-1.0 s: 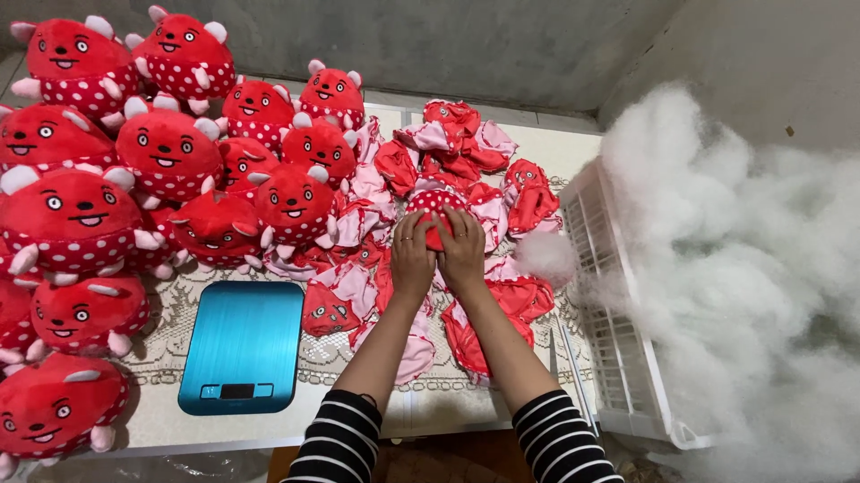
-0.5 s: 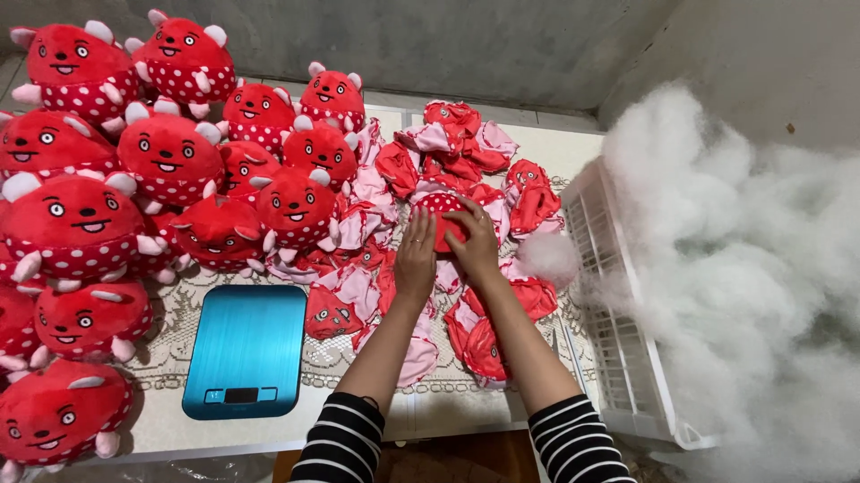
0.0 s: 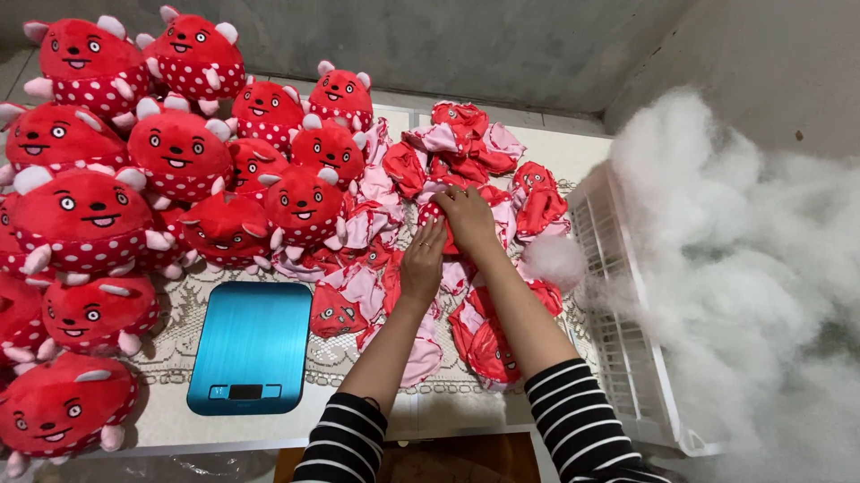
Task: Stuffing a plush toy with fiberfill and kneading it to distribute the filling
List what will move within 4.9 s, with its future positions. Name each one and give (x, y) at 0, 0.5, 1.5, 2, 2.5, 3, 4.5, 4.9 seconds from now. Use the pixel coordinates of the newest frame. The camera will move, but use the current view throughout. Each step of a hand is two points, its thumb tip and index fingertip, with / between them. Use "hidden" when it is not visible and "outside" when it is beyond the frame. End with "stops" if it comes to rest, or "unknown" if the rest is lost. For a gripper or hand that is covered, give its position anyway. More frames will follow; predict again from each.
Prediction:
left hand: (438, 245)/(447, 225) (442, 242)/(435, 214) (436, 242)/(433, 208) (429, 246)/(433, 212) (442, 242)/(438, 216) (438, 241)/(441, 217) (432, 249)/(433, 236) (440, 246)/(442, 233)
right hand: (449, 214)/(434, 198) (453, 240)/(438, 224) (450, 241)/(435, 207) (447, 231)/(436, 196) (450, 259)/(451, 212) (455, 237)/(446, 220) (443, 247)/(438, 224) (455, 247)/(449, 235)

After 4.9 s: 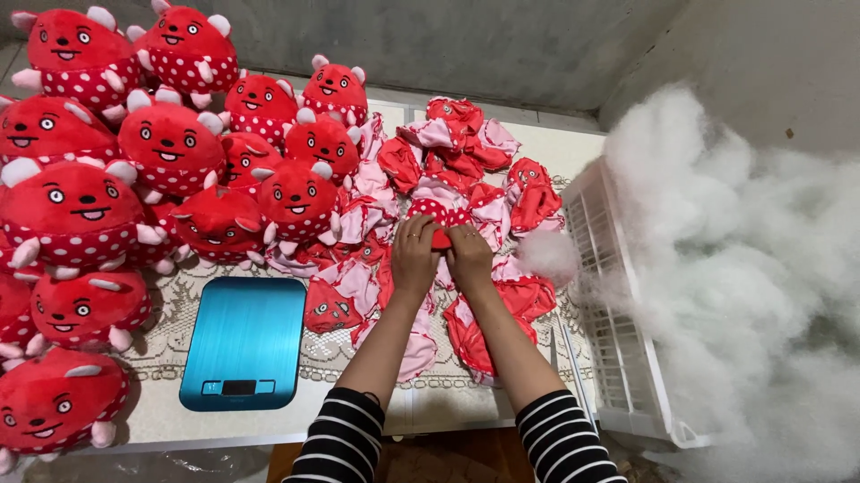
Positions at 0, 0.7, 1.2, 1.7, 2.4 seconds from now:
right hand: (452, 241)/(446, 229) (450, 240)/(442, 227) (445, 235)/(443, 221) (444, 237)/(448, 230) (439, 204)/(430, 187)

